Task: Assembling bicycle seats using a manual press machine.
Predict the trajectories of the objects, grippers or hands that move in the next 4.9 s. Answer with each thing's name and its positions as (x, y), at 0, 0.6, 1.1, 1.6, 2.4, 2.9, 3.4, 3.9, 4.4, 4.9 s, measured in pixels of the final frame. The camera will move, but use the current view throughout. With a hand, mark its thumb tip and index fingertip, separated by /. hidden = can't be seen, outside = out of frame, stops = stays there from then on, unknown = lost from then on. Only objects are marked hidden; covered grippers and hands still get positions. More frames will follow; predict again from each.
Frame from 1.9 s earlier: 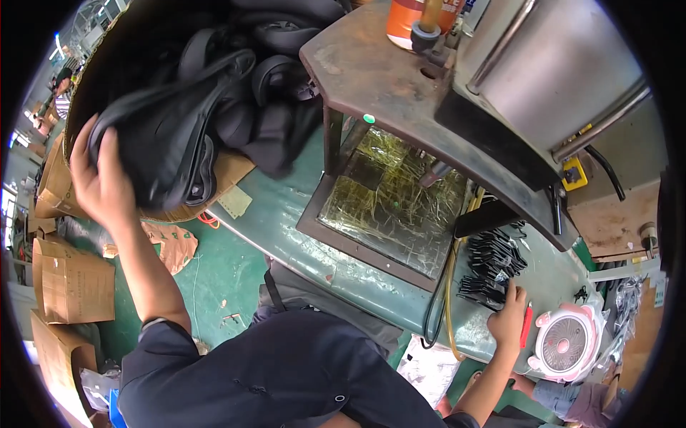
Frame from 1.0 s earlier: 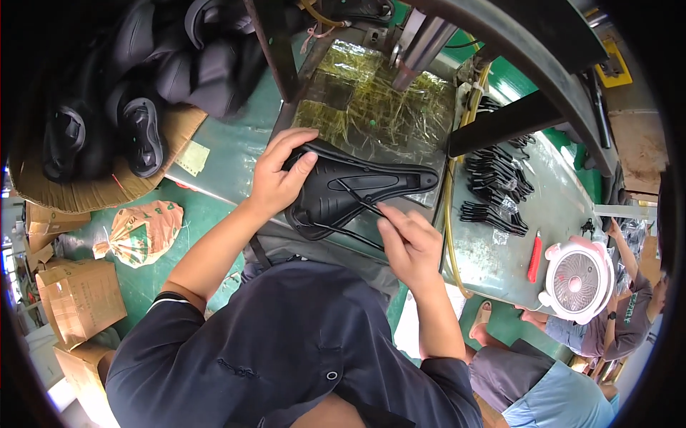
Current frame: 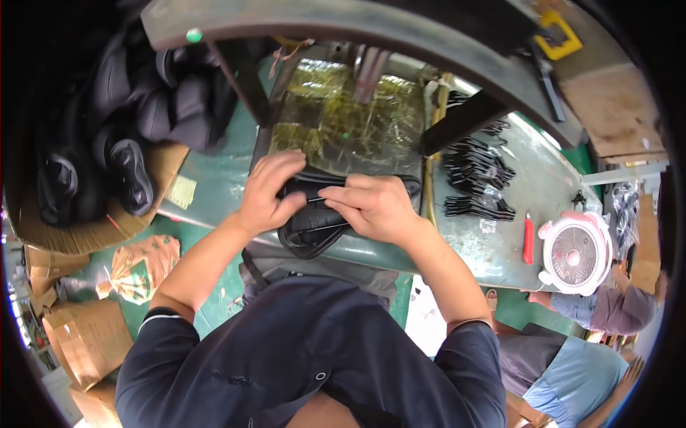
black bicycle saddle: (327, 209) (350, 138) (343, 156) (347, 144) (352, 137) (481, 223) hidden hidden hidden hidden
black bicycle saddle: (58, 187) (58, 187) (58, 187) (58, 187) (58, 187) (58, 187) (64, 186) (178, 205) (324, 195) (321, 198)
black metal saddle rail: (327, 212) (356, 110) (348, 136) (353, 121) hidden hidden hidden hidden hidden hidden
black metal saddle rail: hidden hidden hidden hidden hidden hidden hidden hidden (462, 239) (330, 216)
left hand: (300, 182)/(299, 161) (341, 133)/(329, 135) (331, 164)/(317, 172) (333, 143)/(319, 156) (340, 133)/(324, 107) (233, 150)/(258, 141) (64, 175)/(82, 150) (172, 250)/(178, 222) (264, 181)/(240, 163) (265, 164)/(278, 156)
right hand: (335, 201)/(328, 191) (361, 138)/(373, 115) (351, 173)/(364, 145) (352, 162)/(367, 132) (365, 133)/(391, 108) (435, 201)/(452, 186) (501, 200)/(501, 180) (497, 222)/(497, 206) (451, 254)/(478, 217) (344, 215)/(341, 204)

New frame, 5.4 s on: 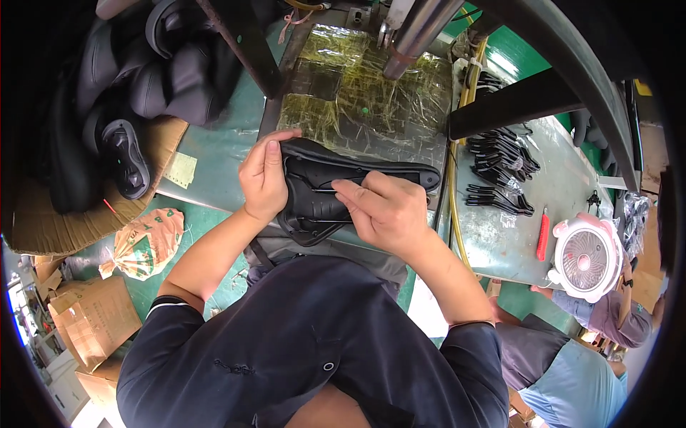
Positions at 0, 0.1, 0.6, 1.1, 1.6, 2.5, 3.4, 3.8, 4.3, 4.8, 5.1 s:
black bicycle saddle: (338, 187) (337, 188) (357, 198) (392, 116) (381, 122) hidden hidden hidden hidden hidden hidden
black bicycle saddle: hidden hidden hidden hidden hidden hidden (127, 144) (286, 168) (372, 167) (361, 166) (358, 167)
black metal saddle rail: (338, 203) (332, 204) (346, 177) (372, 85) hidden hidden hidden hidden hidden hidden hidden
black metal saddle rail: hidden hidden hidden hidden hidden hidden hidden (546, 201) (443, 225) (421, 192) (421, 188)
left hand: (273, 141)/(290, 134) (275, 142)/(292, 136) (322, 168)/(324, 153) (348, 111)/(338, 111) (353, 115)/(337, 89) (122, 64)/(99, 44) (159, 162)/(88, 141) (219, 172)/(230, 136) (368, 222)/(322, 148) (339, 191)/(310, 132) (336, 199)/(306, 138)
right hand: (345, 196)/(339, 186) (341, 195)/(335, 185) (359, 155)/(363, 135) (372, 127)/(391, 92) (374, 108)/(413, 82) (558, 136)/(556, 135) (523, 214)/(525, 185) (531, 229)/(550, 212) (430, 218)/(440, 184) (409, 218)/(414, 191) (410, 216)/(414, 186)

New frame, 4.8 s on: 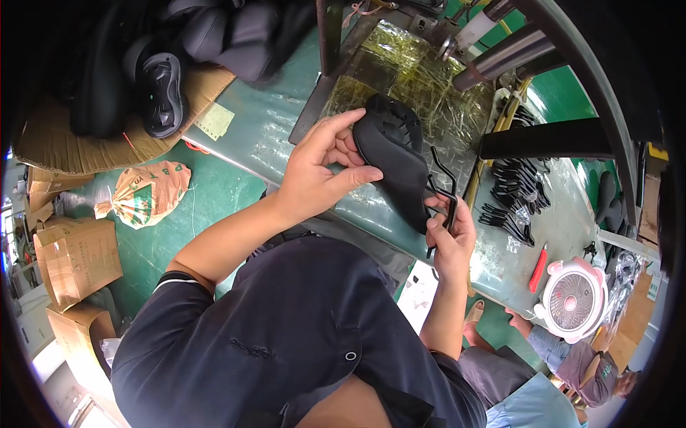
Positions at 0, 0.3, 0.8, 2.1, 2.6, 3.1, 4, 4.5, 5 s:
black bicycle saddle: (397, 158) (393, 158) (359, 192) (390, 174) (383, 175) (409, 144) (420, 104) (413, 118) (537, 231)
black metal saddle rail: (443, 198) (443, 194) (405, 200) (384, 192) (383, 185) (423, 128) (435, 82) hidden hidden
left hand: (374, 175)/(361, 113) (369, 182)/(356, 117) (366, 171)/(393, 125) (350, 109)/(363, 111) (353, 113)/(367, 116) (376, 162)/(374, 128) (403, 101)/(389, 102) (390, 107)/(389, 78) (320, 103)/(316, 81)
right hand: (426, 219)/(435, 195) (427, 218)/(437, 191) (405, 230)/(425, 196) (403, 193)/(403, 183) (392, 178)/(395, 170) (410, 155)/(457, 130) (423, 107)/(452, 92) (430, 131)/(460, 112) (497, 212)/(509, 207)

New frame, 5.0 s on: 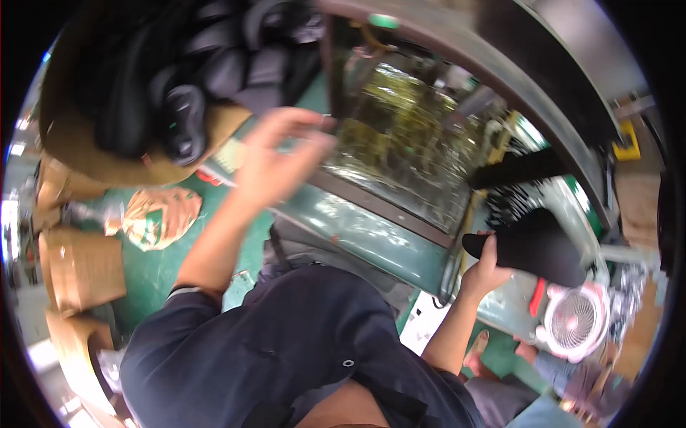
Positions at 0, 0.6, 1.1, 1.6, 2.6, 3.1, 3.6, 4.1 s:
black bicycle saddle: hidden (134, 61) (357, 188) (383, 196) (370, 198) (370, 196) (369, 196) (353, 167)
clear plastic wrap strip: (516, 238) (516, 238) (516, 238) (516, 238) (530, 225) (555, 283) (530, 259) (453, 353)
left hand: (321, 142)/(318, 122) (137, 70)/(112, 67) (338, 173)/(383, 161) (383, 182)/(395, 170) (362, 172)/(364, 141) (363, 169)/(364, 140) (359, 169)/(363, 142) (350, 144)/(351, 122)
right hand: (490, 235)/(502, 229) (518, 250)/(527, 230) (523, 267)/(528, 242) (515, 235)/(515, 233) (529, 215)/(530, 218) (554, 282)/(557, 283) (533, 250)/(535, 247) (456, 351)/(456, 346)

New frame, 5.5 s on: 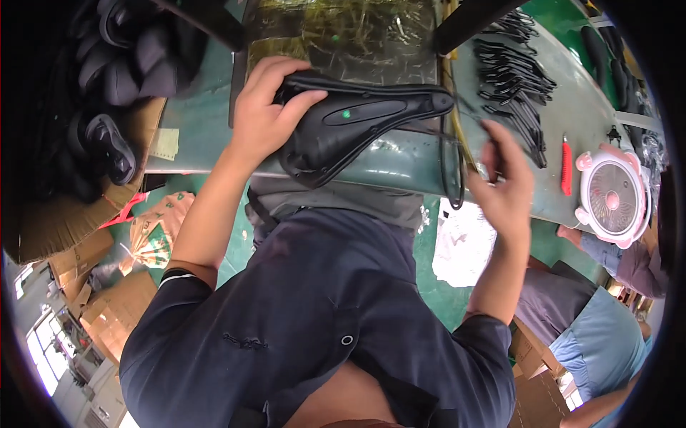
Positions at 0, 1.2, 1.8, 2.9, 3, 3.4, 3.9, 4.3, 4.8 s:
black bicycle saddle: (343, 120) (330, 126) (338, 54) (443, 148) (534, 146) hidden hidden hidden hidden
black bicycle saddle: (109, 148) (109, 148) (109, 148) (109, 148) (109, 148) (109, 133) (158, 158) (310, 107) (316, 99)
black metal saddle rail: (463, 131) (329, 132) (341, 29) (434, 115) hidden hidden hidden hidden hidden
bunch of black metal rails: (514, 94) (514, 94) (514, 94) (514, 94) (514, 94) (514, 94) (512, 86) (532, 106) (500, 64)
left hand: (316, 96)/(303, 70) (282, 77)/(296, 72) (323, 64)/(309, 63) (359, 104)/(364, 80) (286, 92)/(273, 67) (127, 128)/(95, 134) (192, 198)/(164, 187) (249, 140)/(270, 122) (252, 125)/(263, 95)
right hand: (480, 177)/(487, 127) (344, 121)/(328, 111) (351, 66)/(365, 33) (441, 108)/(451, 82) (464, 122)/(478, 110) (544, 47)/(553, 50) (520, 134)/(535, 101) (554, 154)/(556, 115) (504, 85)/(511, 43)

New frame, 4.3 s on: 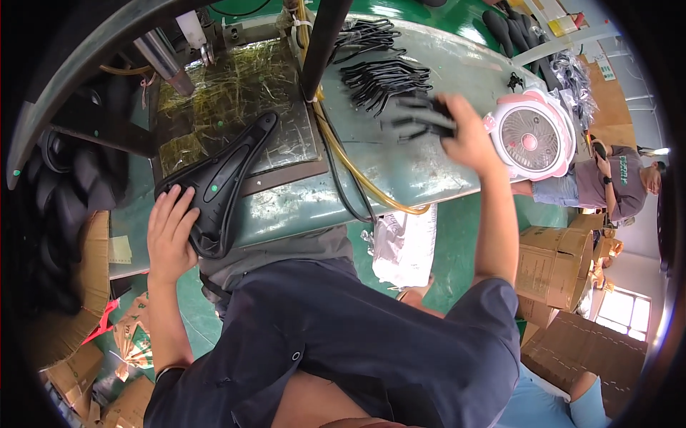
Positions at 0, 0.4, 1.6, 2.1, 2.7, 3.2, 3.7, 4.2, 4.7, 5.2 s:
black bicycle saddle: (218, 187) (217, 181) (227, 184) (235, 193) (230, 201) (231, 200) (225, 138) (209, 121) (292, 198) hidden
black metal saddle rail: hidden hidden hidden (281, 209) (238, 209) (235, 206) (222, 111) (253, 131) (290, 156) hidden
bunch of black metal rails: (405, 102) (368, 76) (363, 130) (382, 124) stops
left hand: (181, 229)/(192, 210) (178, 217)/(178, 191) (194, 174)/(179, 156) (192, 175)/(191, 161) (178, 174)/(193, 162) (196, 173)/(195, 161) (219, 157)/(208, 158) (209, 128)/(189, 119) (254, 176)/(251, 155) (61, 130)/(35, 127)
right hand: (446, 131)/(433, 96) (380, 93)/(375, 52) (398, 126)/(381, 102) (300, 199)/(288, 166) (247, 197)/(245, 188) (236, 195)/(237, 185) (239, 145)/(243, 110) (212, 121)/(244, 73) (310, 156)/(307, 124) (442, 31)/(439, 31)

